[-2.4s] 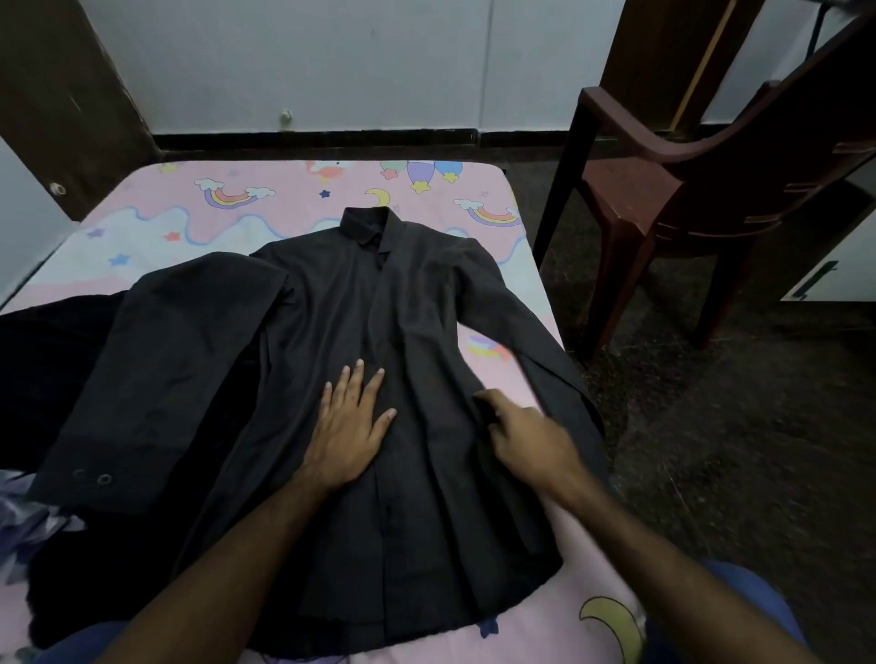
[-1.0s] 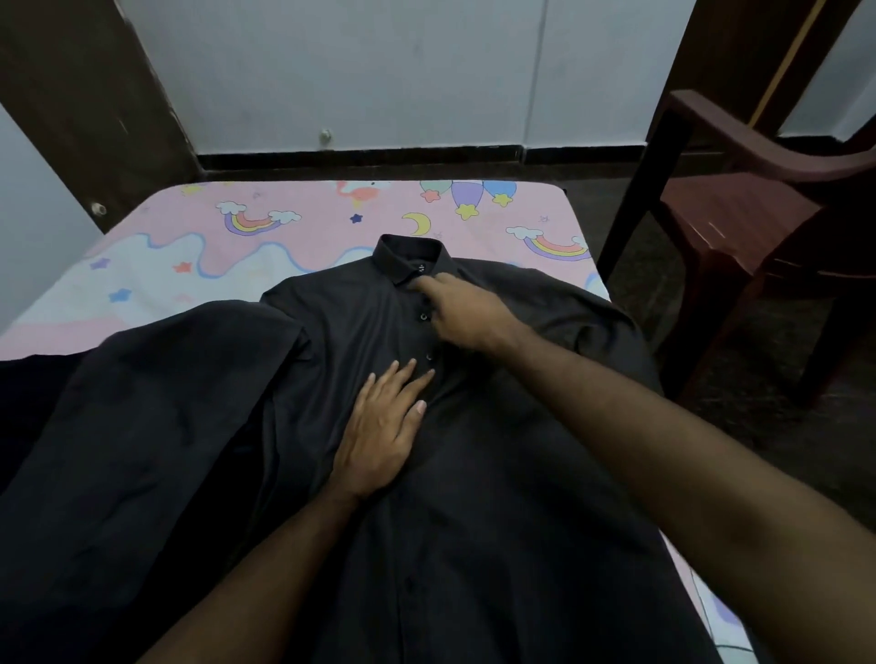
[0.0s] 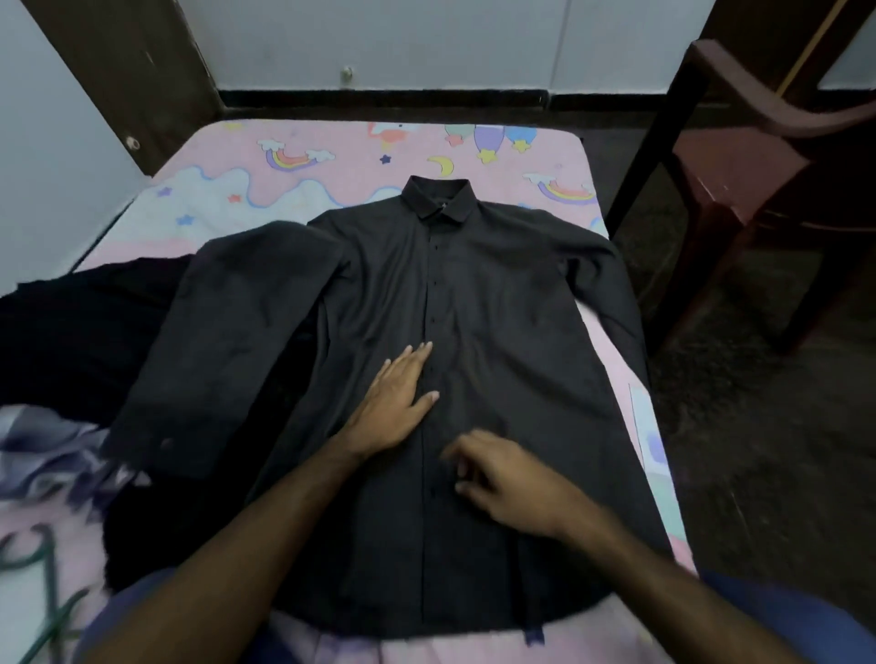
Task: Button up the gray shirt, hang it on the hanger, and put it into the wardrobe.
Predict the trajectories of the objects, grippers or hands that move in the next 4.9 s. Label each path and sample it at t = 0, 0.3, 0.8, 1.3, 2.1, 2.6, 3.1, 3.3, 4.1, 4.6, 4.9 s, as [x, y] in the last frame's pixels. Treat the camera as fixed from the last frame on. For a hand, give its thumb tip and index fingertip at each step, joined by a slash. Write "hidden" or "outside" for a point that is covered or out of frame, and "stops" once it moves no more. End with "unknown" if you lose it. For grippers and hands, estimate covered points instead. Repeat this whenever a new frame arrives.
dark gray button-up shirt: [433, 383] [433, 404] [440, 408] [434, 405] [432, 402] [431, 403] [433, 401] [434, 402] [436, 413] [434, 425] [433, 427]
left hand: [434, 391]/[425, 342] [403, 504]/[433, 442] [429, 507]/[434, 467] [449, 485]/[445, 484] [442, 488]/[440, 485] [447, 480]/[438, 486] [438, 482]/[425, 469] [436, 483]/[428, 473] [395, 606]/[407, 550] [390, 595]/[388, 587] [362, 599]/[373, 590]
right hand: [462, 490]/[447, 463] [462, 529]/[462, 516] [487, 493]/[480, 495] [474, 484]/[482, 498] [455, 494]/[458, 491] [454, 503]/[457, 503] [447, 502]/[462, 506] [444, 496]/[459, 509] [476, 607]/[471, 554] [461, 629]/[470, 615] [475, 600]/[456, 589]

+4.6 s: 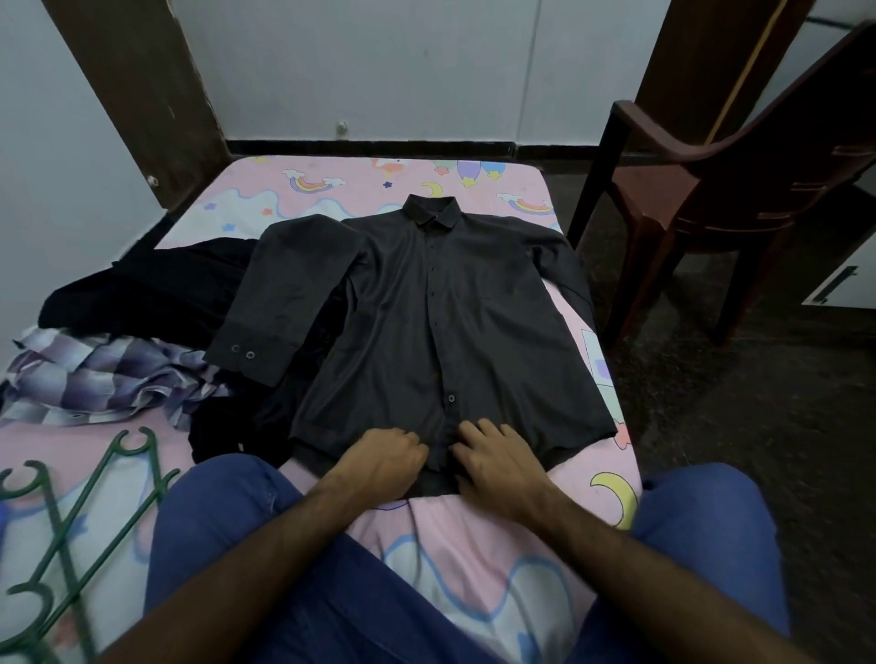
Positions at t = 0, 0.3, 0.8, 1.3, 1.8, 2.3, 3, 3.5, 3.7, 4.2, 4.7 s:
left hand: [413, 461]/[410, 461] [393, 461]/[400, 457] [304, 438]/[322, 437] [365, 419]/[359, 425] [427, 382]/[425, 361] [444, 371]/[441, 368] [442, 368]/[438, 367] [444, 370]/[439, 370] [445, 369]/[439, 368] [446, 358]/[440, 365] [435, 367]/[427, 356]
right hand: [466, 481]/[472, 471] [475, 459]/[461, 455] [470, 468]/[466, 467] [433, 465]/[455, 467] [457, 373]/[462, 373] [458, 373]/[468, 375] [448, 370]/[450, 369] [450, 366]/[453, 362] [451, 367]/[453, 360] [446, 369]/[454, 363] [445, 368]/[446, 368]

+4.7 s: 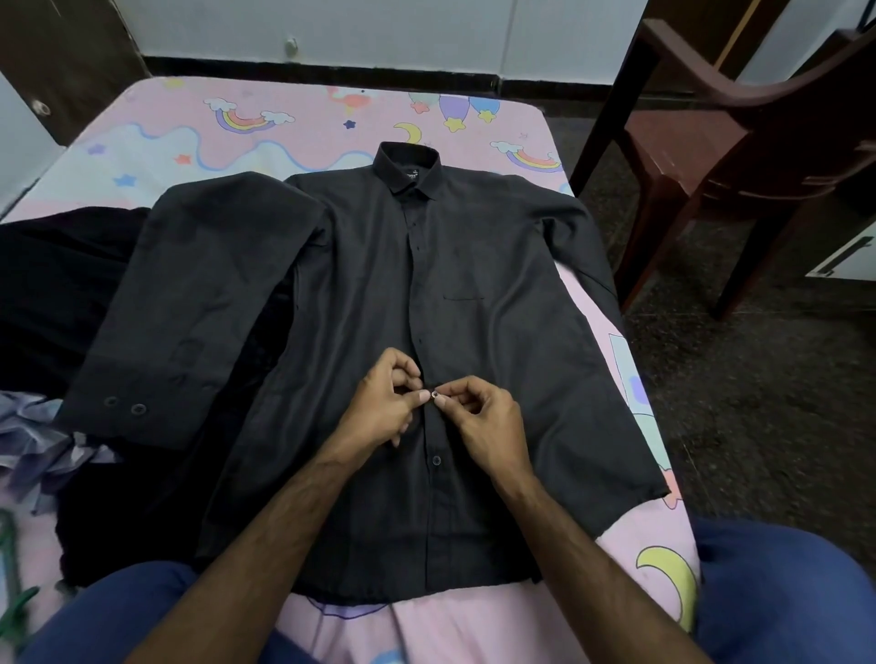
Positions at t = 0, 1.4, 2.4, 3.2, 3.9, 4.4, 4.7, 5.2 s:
left hand: [423, 391]/[412, 377] [425, 349]/[420, 330] [425, 334]/[423, 334] [424, 335]/[419, 336] [420, 338]/[406, 327] [433, 333]/[425, 333] [410, 313]/[418, 306] [425, 292]/[430, 289]
right hand: [437, 396]/[438, 396] [450, 338]/[450, 338] [432, 332]/[444, 341] [440, 333]/[435, 338] [431, 340]/[438, 338] [416, 292]/[440, 280] [450, 286]/[464, 291] [438, 283]/[449, 294]

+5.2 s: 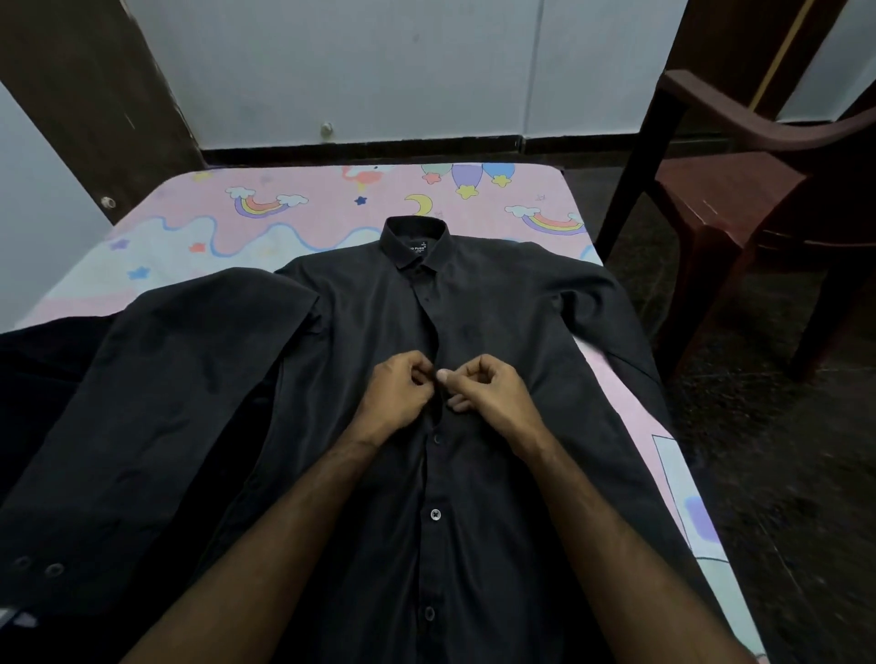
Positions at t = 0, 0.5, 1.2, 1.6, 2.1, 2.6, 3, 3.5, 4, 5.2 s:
left hand: [427, 382]/[432, 379] [438, 389]/[430, 384] [428, 379]/[427, 375] [427, 381]/[428, 376] [425, 380]/[426, 377] [424, 379]/[417, 378] [425, 385]/[410, 370] [426, 383]/[417, 378] [423, 333]/[423, 322] [424, 340]/[425, 336]
right hand: [439, 375]/[454, 385] [453, 375]/[462, 382] [440, 380]/[466, 389] [445, 377]/[456, 386] [428, 378]/[437, 384] [424, 386]/[434, 389] [435, 380]/[440, 381] [431, 339]/[443, 319] [454, 329]/[458, 338] [434, 335]/[437, 337]

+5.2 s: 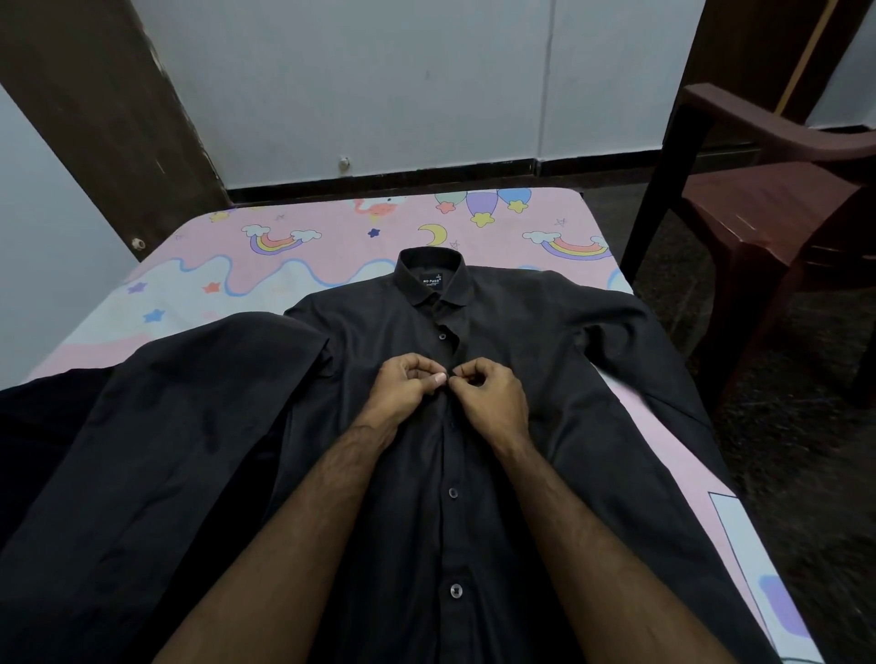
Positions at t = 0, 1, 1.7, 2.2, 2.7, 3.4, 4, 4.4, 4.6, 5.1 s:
dark gray button-up shirt: [453, 507] [452, 506] [451, 502] [451, 532] [450, 606] outside [482, 636] [483, 572] [481, 561] [481, 537]
left hand: [442, 380]/[442, 376] [442, 376]/[434, 376] [445, 409]/[428, 371] outside/[381, 544] outside outside [404, 630]/[414, 556] [448, 392]/[433, 350] [408, 349]/[394, 316] [382, 485]/[368, 431]
right hand: [452, 375]/[455, 378] [442, 381]/[453, 385] [529, 406]/[527, 374] [663, 520]/[701, 504] outside outside outside [479, 384]/[477, 342] [492, 333]/[504, 298] [487, 435]/[495, 392]

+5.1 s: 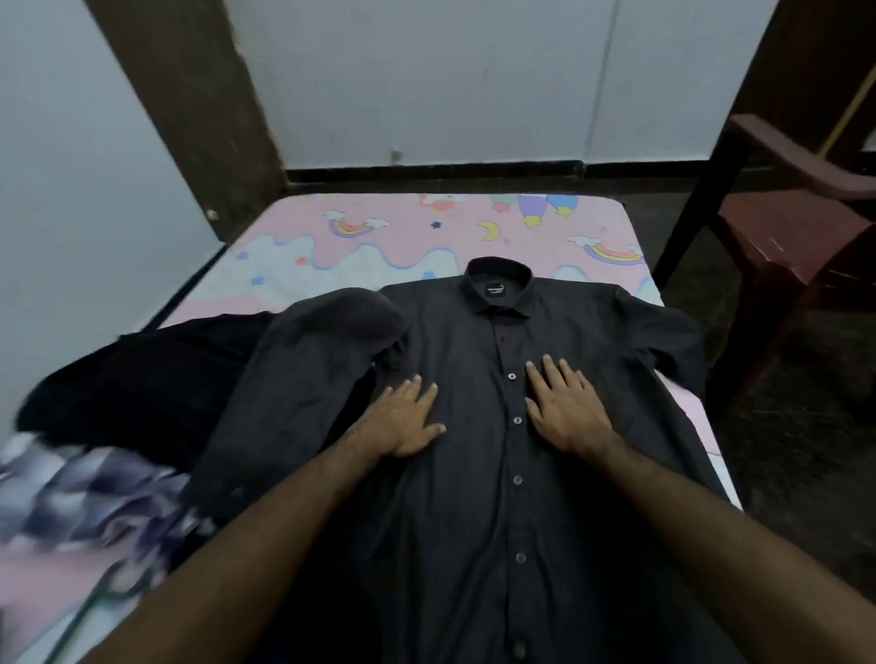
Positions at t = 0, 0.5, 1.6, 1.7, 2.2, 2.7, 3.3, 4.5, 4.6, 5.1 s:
dark gray button-up shirt: [517, 490] [517, 490] [517, 490] [517, 490] [517, 490] [517, 490] [517, 490] [510, 420] stops
green plastic hanger: outside outside outside outside outside [467, 333] [580, 279] [522, 255] [524, 251] [529, 247]
left hand: [442, 426]/[430, 386] outside/[7, 642] outside outside [27, 432]/outside [437, 274]/[451, 270] [463, 266]/[472, 255] [501, 317]/[510, 293] [496, 314]/[509, 283] [459, 292]/[461, 284]
right hand: [526, 397]/[534, 366] [273, 559]/[263, 541] outside outside [164, 432]/[180, 445] [535, 273]/[575, 249] [650, 248]/[630, 253] [562, 190]/[537, 175] [563, 188]/[540, 171] [569, 178]/[550, 171]

